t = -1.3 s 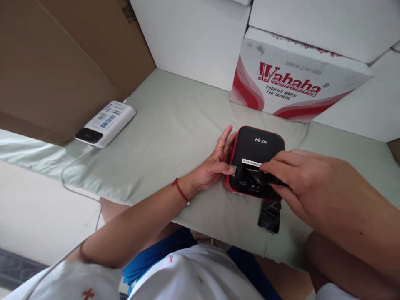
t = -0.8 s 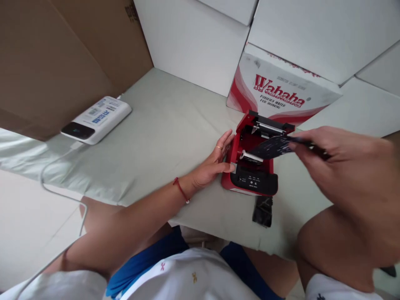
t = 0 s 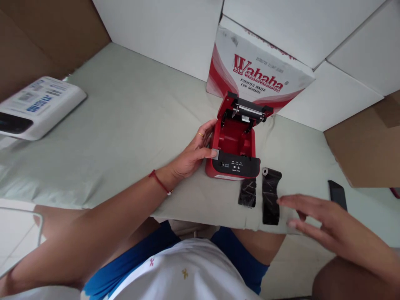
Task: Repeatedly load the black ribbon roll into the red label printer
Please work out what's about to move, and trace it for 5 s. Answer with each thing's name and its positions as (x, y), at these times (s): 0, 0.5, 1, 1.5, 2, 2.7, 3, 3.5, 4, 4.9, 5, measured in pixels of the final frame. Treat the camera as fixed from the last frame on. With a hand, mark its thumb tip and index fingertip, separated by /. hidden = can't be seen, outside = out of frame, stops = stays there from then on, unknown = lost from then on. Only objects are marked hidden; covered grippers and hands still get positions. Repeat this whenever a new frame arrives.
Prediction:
black ribbon roll: (248, 192) (248, 192) (264, 172) (242, 159) (236, 158) (237, 164) (238, 170) (238, 170) (240, 152) (240, 164) (240, 165)
left hand: (218, 154)/(221, 121) (218, 154)/(221, 121) (218, 154)/(221, 121) (220, 156)/(221, 119) (231, 180)/(237, 180) (229, 183)/(238, 173) (210, 151)/(225, 128) (216, 158)/(226, 138) (216, 164)/(218, 134) (218, 158)/(213, 110) (218, 158)/(215, 111)
right hand: (288, 212)/(276, 203) (255, 163)/(248, 155) (275, 165)/(266, 155) (237, 147)/(233, 143) (238, 136)/(233, 139) (246, 154)/(237, 148) (251, 156)/(239, 149) (253, 171)/(242, 151) (266, 170)/(251, 151) (245, 165)/(240, 156) (246, 167)/(239, 160)

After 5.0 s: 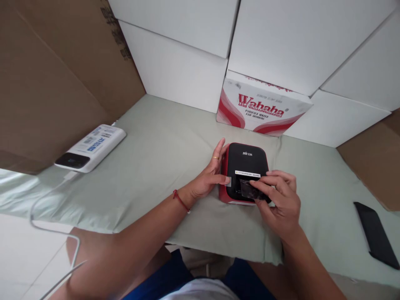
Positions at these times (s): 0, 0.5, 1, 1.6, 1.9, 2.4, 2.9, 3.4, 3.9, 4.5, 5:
black ribbon roll: (282, 229) (282, 229) (282, 229) (282, 229) (283, 217) (288, 213) (250, 178) (244, 179) (246, 186) (248, 198) (257, 195)
black ribbon roll: (251, 188) (243, 169) (251, 196) (259, 225) stops
left hand: (230, 181)/(225, 139) (232, 179)/(227, 139) (211, 166)/(211, 167) (212, 168)/(215, 168) (212, 168)/(215, 169) (213, 169)/(217, 170) (214, 169)/(217, 170) (209, 164)/(213, 165) (238, 112)/(246, 127) (245, 168)/(245, 177) (237, 170)/(242, 177)
right hand: (258, 190)/(250, 184) (265, 171)/(258, 164) unknown

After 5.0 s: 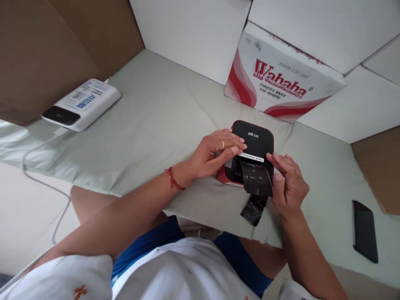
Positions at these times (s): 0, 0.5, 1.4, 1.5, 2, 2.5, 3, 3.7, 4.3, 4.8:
black ribbon roll: (256, 179) (255, 179) (318, 177) (320, 176) (278, 209) (261, 222) stops
black ribbon roll: (254, 209) (254, 209) (254, 209) (254, 209) (254, 209) (278, 189) (251, 164) (241, 162) (248, 168) (248, 176)
left hand: (241, 149)/(244, 159) (229, 163)/(234, 116) (230, 160)/(236, 114) (230, 159)/(237, 114) (230, 160)/(239, 117) (231, 159)/(240, 117) (232, 160)/(241, 117) (231, 158)/(237, 114) (261, 71)/(257, 114) (236, 149)/(247, 157)
right hand: (275, 175)/(271, 155) (258, 183)/(261, 166) (369, 185)/outside (358, 192)/(363, 169) (275, 181)/(268, 174) (290, 185)/(276, 168) (247, 151)/(244, 150) (251, 183)/(243, 175) (256, 189)/(250, 184) (255, 196)/(250, 188)

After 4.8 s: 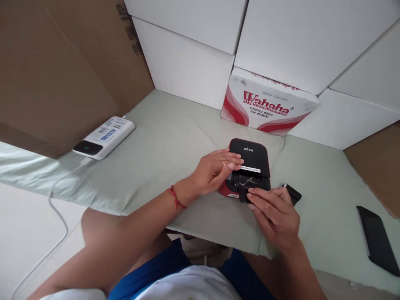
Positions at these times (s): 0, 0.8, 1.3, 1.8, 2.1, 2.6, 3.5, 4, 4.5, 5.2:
black ribbon roll: (292, 194) (292, 194) (292, 194) (292, 194) (292, 194) (284, 207) (250, 178) (250, 182) (250, 186) (250, 189)
black ribbon roll: (247, 187) (252, 172) (250, 172) (297, 181) (285, 186) (259, 215) stops
left hand: (233, 165)/(244, 171) (233, 176)/(236, 147) (231, 176)/(235, 142) (223, 155)/(226, 148) (215, 157)/(214, 150) (211, 171)/(213, 172) (212, 175)/(222, 169) (245, 198)/(252, 197) (244, 205)/(258, 205) (223, 162)/(235, 156)
right hand: (254, 206)/(249, 198) (272, 187)/(261, 175) (256, 174)/(251, 169) (359, 171)/(373, 152) (302, 192)/(295, 185) (293, 190)/(291, 185) (249, 163)/(240, 159) (243, 166)/(240, 165) (254, 141)/(249, 138) (257, 175)/(245, 171)

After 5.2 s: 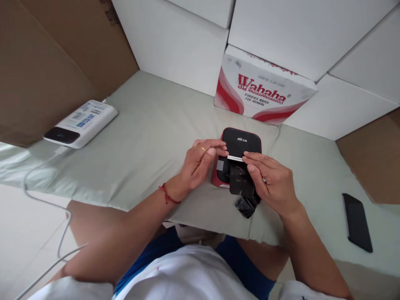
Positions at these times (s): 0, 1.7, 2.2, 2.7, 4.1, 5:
black ribbon roll: (241, 180) (300, 193) (277, 199) (264, 211) stops
black ribbon roll: (248, 205) (248, 205) (248, 205) (248, 201) (244, 167) (238, 177)
left hand: (213, 152)/(227, 146) (221, 164)/(224, 133) (221, 165)/(224, 135) (221, 165)/(225, 134) (225, 173)/(227, 141) (230, 190)/(238, 188)
right hand: (249, 165)/(237, 161) (335, 192)/(349, 175) (262, 209)/(254, 201) (264, 184)/(263, 177) (237, 156)/(233, 159) (246, 159)/(239, 153)

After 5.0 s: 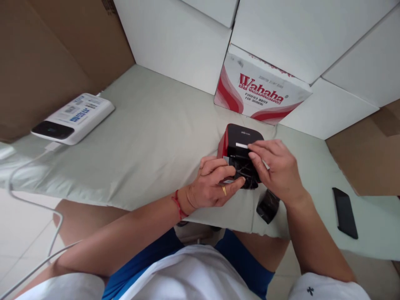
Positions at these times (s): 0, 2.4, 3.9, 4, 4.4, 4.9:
black ribbon roll: (269, 205) (269, 205) (322, 214) (344, 219) (242, 162) (242, 164)
black ribbon roll: (245, 171) (299, 196) (263, 191) stops
left hand: (236, 184)/(244, 182) (207, 148)/(198, 148) (229, 174)/(240, 166) (231, 175)/(241, 168) (222, 179)/(236, 163) (234, 184)/(246, 180)
right hand: (251, 154)/(244, 148) (330, 172)/(327, 165) (279, 183)/(279, 175) (275, 179)/(275, 169) (246, 149)/(238, 145) (237, 155)/(236, 155)

